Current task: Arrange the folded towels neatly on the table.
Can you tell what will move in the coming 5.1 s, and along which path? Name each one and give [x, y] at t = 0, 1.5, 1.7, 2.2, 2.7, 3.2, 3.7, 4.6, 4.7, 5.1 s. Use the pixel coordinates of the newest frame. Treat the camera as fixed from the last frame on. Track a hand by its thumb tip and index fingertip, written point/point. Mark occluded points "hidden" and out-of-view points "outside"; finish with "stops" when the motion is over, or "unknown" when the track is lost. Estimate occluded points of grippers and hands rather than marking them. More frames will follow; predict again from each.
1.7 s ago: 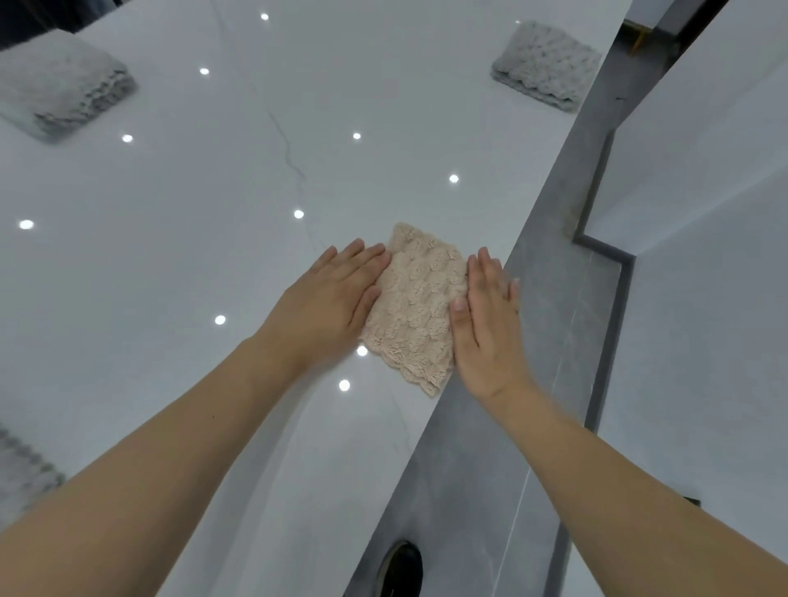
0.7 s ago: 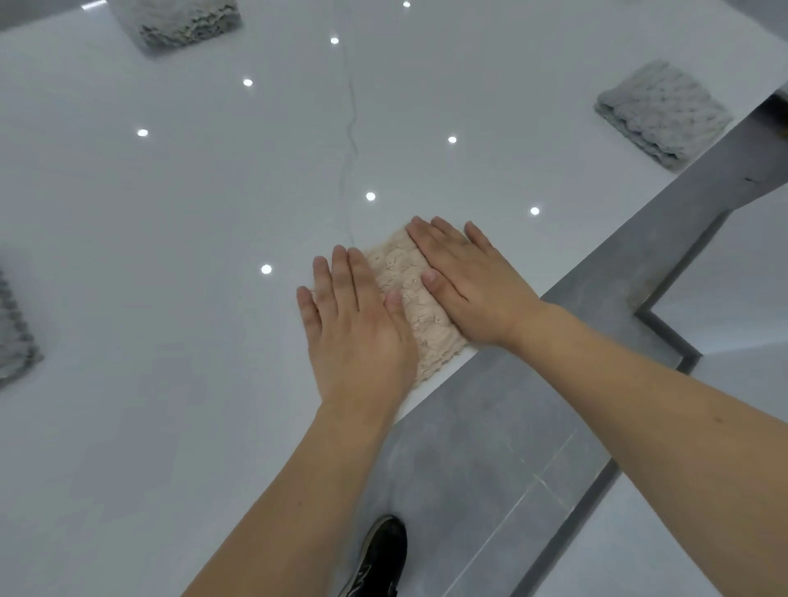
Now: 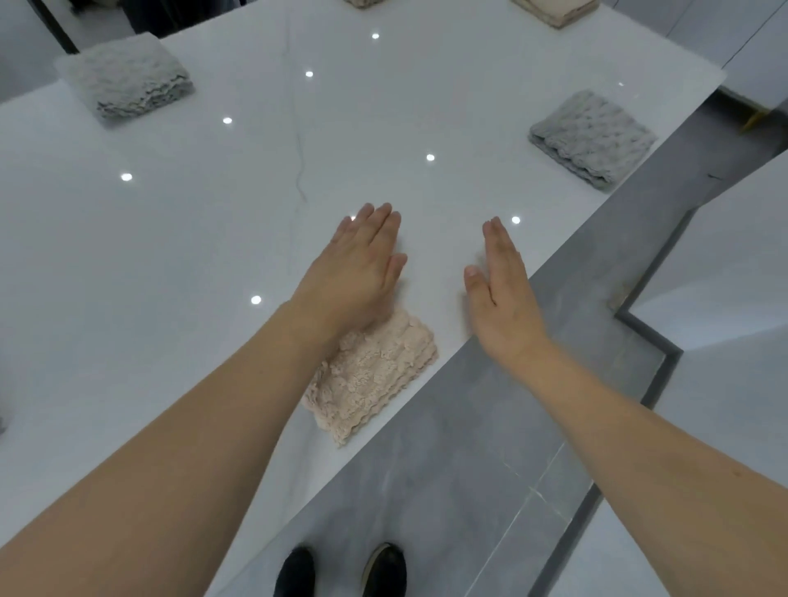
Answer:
folded gray towel: [592, 139] [592, 150] [590, 145] [600, 133] [590, 140] [607, 129] stops
left hand: [396, 249]/[389, 210] [590, 112]/[590, 95] [568, 99]/[558, 94] [582, 104]/[541, 103] [572, 133]/[528, 122] [618, 83]/[596, 59] outside outside outside outside
right hand: [475, 265]/[490, 221] [631, 139]/[648, 124] [645, 146]/[653, 133] [606, 100]/[585, 87] [598, 116]/[583, 94] [670, 106]/[671, 87] outside outside outside outside

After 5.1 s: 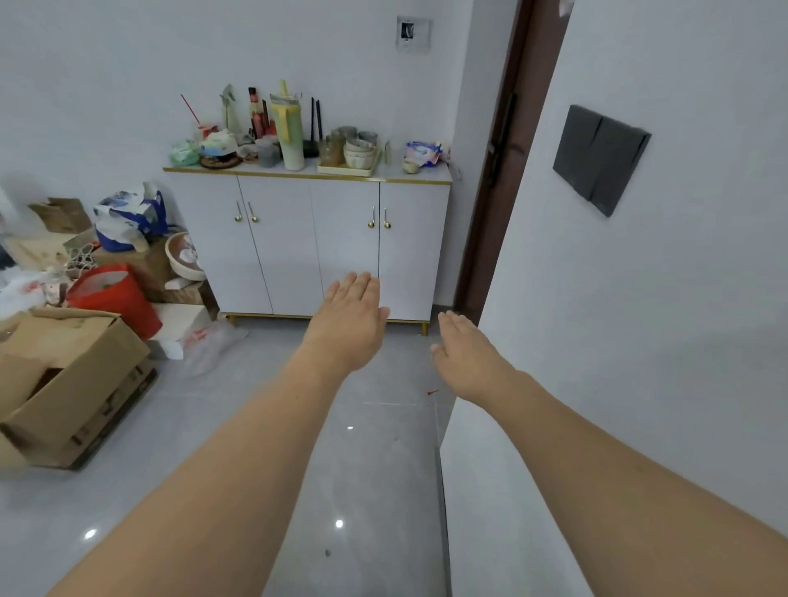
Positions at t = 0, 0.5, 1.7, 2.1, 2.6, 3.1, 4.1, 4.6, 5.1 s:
left hand: [382, 304]/[370, 275] [384, 236]/[376, 218] [226, 322]/[209, 318] [148, 439]/[120, 448] outside outside outside outside outside
right hand: [437, 340]/[443, 311] [435, 269]/[442, 249] [271, 320]/[263, 309] [200, 412]/[177, 409] [168, 544]/[129, 571] outside outside outside outside

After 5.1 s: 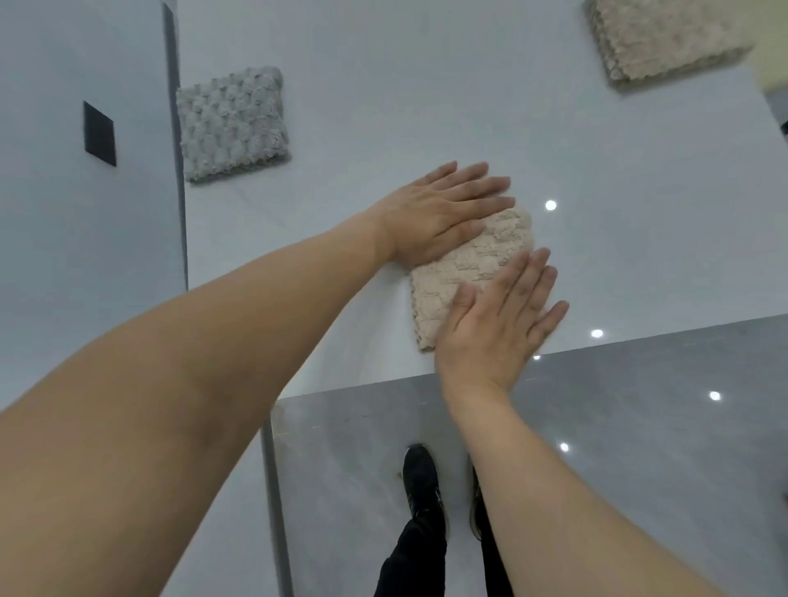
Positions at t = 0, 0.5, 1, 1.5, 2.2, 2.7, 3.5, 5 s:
folded beige towel: [665, 37] [665, 37] [665, 37] [665, 37] [660, 37] [649, 43] [642, 37] [652, 26]
left hand: [479, 223]/[507, 198] [443, 165]/[420, 116] [478, 116]/[430, 63] [595, 63]/[539, 35] outside [578, 46]/[526, 45] [667, 5]/[604, 52] outside
right hand: [474, 284]/[531, 259] [557, 188]/[588, 127] [596, 99]/[590, 15] [738, 1]/outside outside outside outside outside

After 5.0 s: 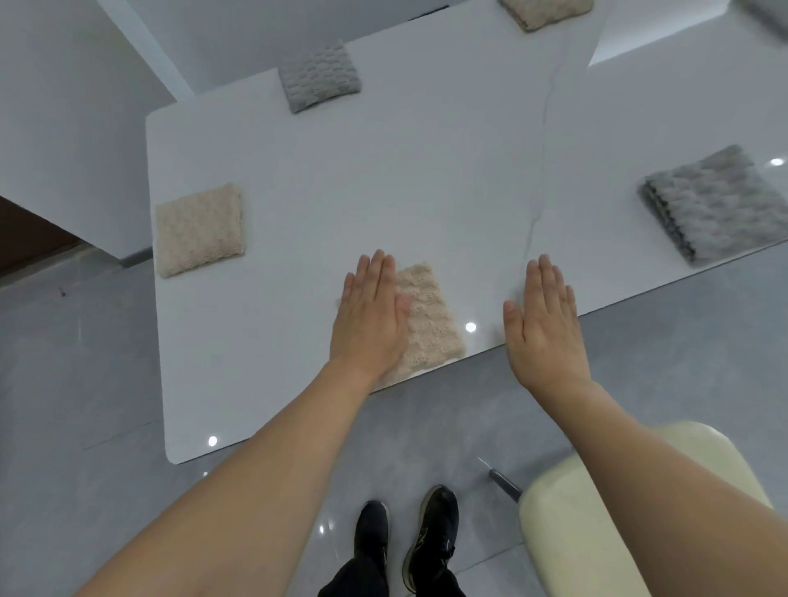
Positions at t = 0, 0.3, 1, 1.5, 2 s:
folded gray towel: [717, 204] [717, 204] [725, 208] [705, 220] [703, 210]
left hand: [402, 289]/[384, 257] [505, 247]/[496, 211] [708, 160]/[714, 138] [706, 174]/[716, 156] [720, 206]/[673, 173]
right hand: [515, 300]/[537, 262] [607, 276]/[638, 246] [778, 218]/outside [761, 228]/[787, 212] [742, 179]/[733, 155]

